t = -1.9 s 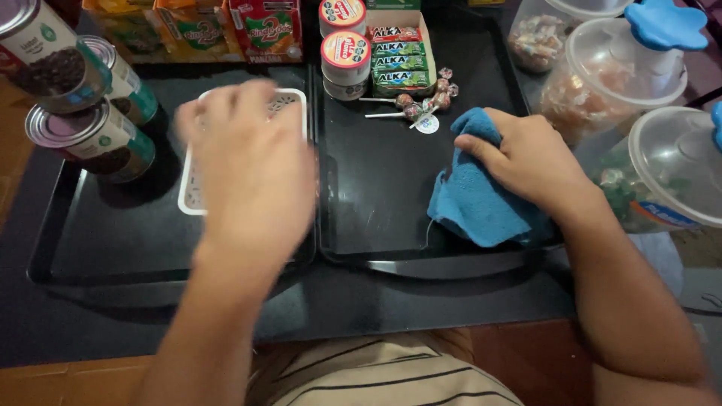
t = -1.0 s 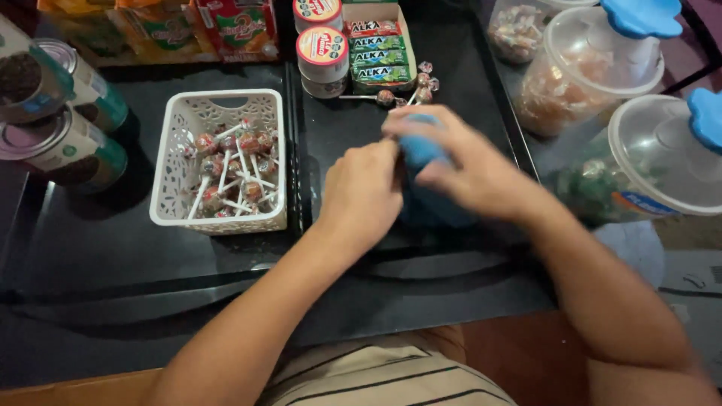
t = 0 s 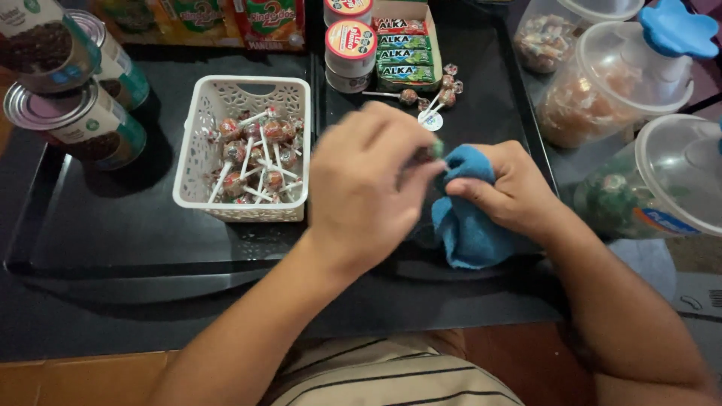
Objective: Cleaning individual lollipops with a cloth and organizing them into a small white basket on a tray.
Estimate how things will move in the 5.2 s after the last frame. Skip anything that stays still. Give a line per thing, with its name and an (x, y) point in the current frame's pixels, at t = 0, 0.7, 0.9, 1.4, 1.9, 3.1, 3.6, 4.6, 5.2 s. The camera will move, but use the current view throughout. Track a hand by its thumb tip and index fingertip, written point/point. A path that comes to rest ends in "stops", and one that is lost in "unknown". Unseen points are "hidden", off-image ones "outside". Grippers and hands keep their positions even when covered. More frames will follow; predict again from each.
blue cloth: (474, 220) (497, 164) (495, 166) (490, 172) (480, 171) (456, 227) (493, 186) (466, 213) (456, 192)
green-wrapped lollipop: (433, 150) (225, 168) stops
red-brown wrapped lollipop: (405, 97) (405, 97) (411, 107) (425, 130) (438, 150) (286, 40) hidden hidden hidden
orange-brown wrapped lollipop: (446, 98) (446, 98) (446, 98) (446, 98) (446, 98) (446, 98) (446, 98) (412, 166) (449, 147)
left hand: (440, 160)/(428, 152) (397, 153)/(395, 130) (405, 113)/(410, 110) (413, 111)/(419, 92) (418, 158)/(428, 150) (324, 94)/(351, 41) (403, 154)/(414, 64) (400, 175)/(392, 169) (441, 156)/(454, 157)
right hand: (447, 186)/(461, 191) (492, 101)/(507, 128) (490, 103)/(511, 131) (479, 110)/(504, 134) (483, 138)/(450, 109) (452, 180)/(439, 184) (481, 125)/(493, 143) (433, 164)/(412, 158) (474, 159)/(428, 112)

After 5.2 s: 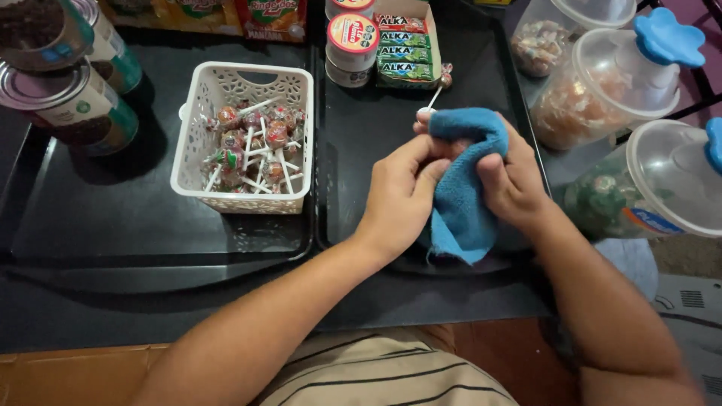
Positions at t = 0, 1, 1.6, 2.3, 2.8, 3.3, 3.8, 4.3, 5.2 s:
blue cloth: (463, 192) (469, 197) (502, 165) (482, 167) (461, 192) (457, 216) (453, 209) (442, 197) (472, 188)
red-orange wrapped lollipop: (444, 81) (444, 81) (452, 75) (466, 132) (482, 147) (447, 159) (245, 77) hidden hidden
left hand: (446, 156)/(459, 158) (255, 107)/(224, 111) (441, 90)/(443, 96) (442, 170)/(442, 167) (444, 149)/(438, 157) (459, 161)/(467, 145) (233, 49)/(236, 58) (241, 142)/(243, 111) (223, 220)/(217, 118)
right hand: (484, 159)/(435, 113) (464, 154)/(478, 160) (509, 107)/(513, 117) (504, 130)/(478, 83) (454, 167)/(446, 139) (438, 179)/(445, 172) (434, 183)/(437, 181) (428, 218)/(423, 156) (433, 189)/(412, 186)

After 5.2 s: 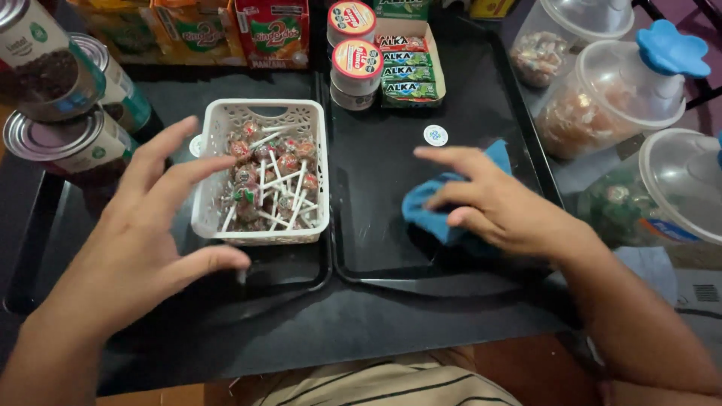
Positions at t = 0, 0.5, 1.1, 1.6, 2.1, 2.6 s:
blue cloth: (446, 205) (446, 205) (446, 205) (446, 205) (446, 205) (436, 174)
small white basket: (264, 171) (259, 170) (542, 70) (491, 66) (490, 47) (494, 48)
left hand: (241, 263)/(231, 162) (240, 241)/(207, 240) (447, 262)/(488, 195) (452, 287)/(452, 268) (454, 288)/(455, 271) (416, 257)/(413, 229)
right hand: (449, 220)/(425, 213) (453, 250)/(442, 214) (551, 128)/(586, 128) (514, 100)/(532, 79) (506, 69)/(516, 56) (426, 166)/(424, 117)

